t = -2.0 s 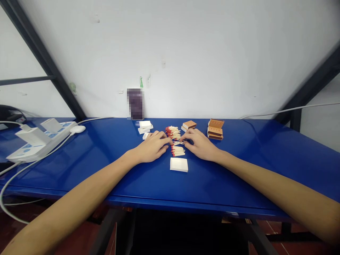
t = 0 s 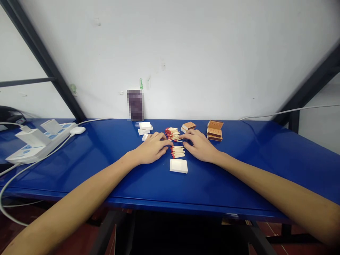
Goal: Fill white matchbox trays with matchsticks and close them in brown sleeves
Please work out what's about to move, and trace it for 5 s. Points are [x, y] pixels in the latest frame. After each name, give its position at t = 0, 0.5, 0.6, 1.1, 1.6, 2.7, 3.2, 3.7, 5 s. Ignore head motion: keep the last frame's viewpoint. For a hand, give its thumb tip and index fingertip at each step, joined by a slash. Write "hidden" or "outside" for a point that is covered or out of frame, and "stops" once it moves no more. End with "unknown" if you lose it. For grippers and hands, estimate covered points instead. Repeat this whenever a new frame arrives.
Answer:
left hand: [167, 147]/[173, 146] [167, 147]/[172, 144] [168, 147]/[172, 144] [168, 147]/[171, 142] [168, 147]/[171, 141] [167, 147]/[173, 141] [167, 147]/[171, 141] [167, 147]/[172, 142] [167, 147]/[167, 144]

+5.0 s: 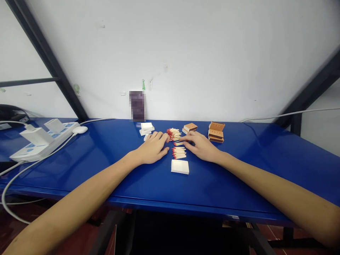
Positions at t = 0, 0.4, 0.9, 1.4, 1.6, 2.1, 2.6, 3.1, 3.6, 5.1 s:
right hand: [184, 142]/[179, 141] [183, 142]/[180, 144] [181, 144]/[179, 146] [182, 143]/[177, 136] [183, 140]/[179, 136] [175, 136]/[174, 135] [175, 135]/[175, 136] [178, 136]/[177, 137] [179, 138]/[178, 140] [179, 141]/[175, 142]

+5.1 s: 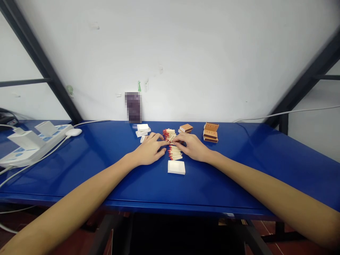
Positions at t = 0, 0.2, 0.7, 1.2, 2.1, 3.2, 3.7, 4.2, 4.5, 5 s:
right hand: [175, 142]/[171, 144] [175, 142]/[171, 143] [178, 137]/[176, 139] [180, 144]/[178, 145] [180, 145]/[177, 147] [178, 145]/[172, 145] [179, 143]/[174, 145] [187, 148]/[176, 144] [182, 147]/[174, 143] [182, 146]/[175, 145]

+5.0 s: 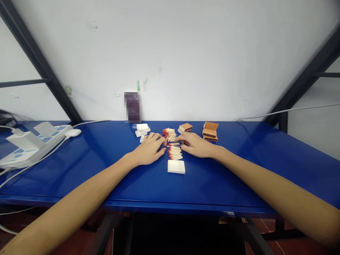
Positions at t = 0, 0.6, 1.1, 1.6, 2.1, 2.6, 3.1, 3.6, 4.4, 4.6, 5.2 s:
left hand: [166, 148]/[165, 147] [166, 148]/[167, 146] [167, 148]/[171, 147] [171, 151]/[173, 143] [172, 152]/[173, 144] [172, 155]/[172, 145] [171, 153]/[171, 147] [170, 152]/[170, 149] [172, 154]/[177, 140] [175, 169]/[175, 154] [170, 148]/[173, 143]
right hand: [182, 145]/[175, 144] [181, 146]/[174, 144] [179, 144]/[174, 145] [176, 159]/[173, 148] [173, 156]/[175, 148] [173, 153]/[173, 147] [173, 153]/[175, 149] [174, 152]/[171, 149] [175, 150]/[172, 150] stops

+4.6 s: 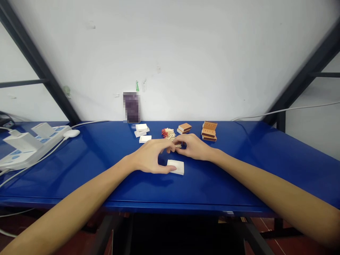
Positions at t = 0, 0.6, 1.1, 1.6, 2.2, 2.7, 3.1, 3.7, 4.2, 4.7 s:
small bunch of red-tipped matchsticks: [175, 147] [175, 146] [174, 147] [174, 146] [175, 153] [175, 157] stops
white matchbox tray: [175, 167] [175, 160] stops
left hand: [175, 169]/[174, 154] [169, 148]/[172, 143] [170, 151]/[174, 146] [172, 149]/[171, 148] [173, 157]/[171, 156] [172, 163]/[170, 160] [172, 158]/[171, 158] [170, 142]/[169, 149] [171, 146]/[169, 150] [174, 153]/[173, 154]
right hand: [176, 148]/[172, 149] [174, 148]/[171, 149] [172, 149]/[171, 149] [171, 148]/[170, 148] [173, 157]/[173, 157] [173, 162]/[173, 161] [175, 160]/[173, 159] [176, 157]/[173, 158] [179, 164]/[180, 159] [183, 158]/[182, 159]

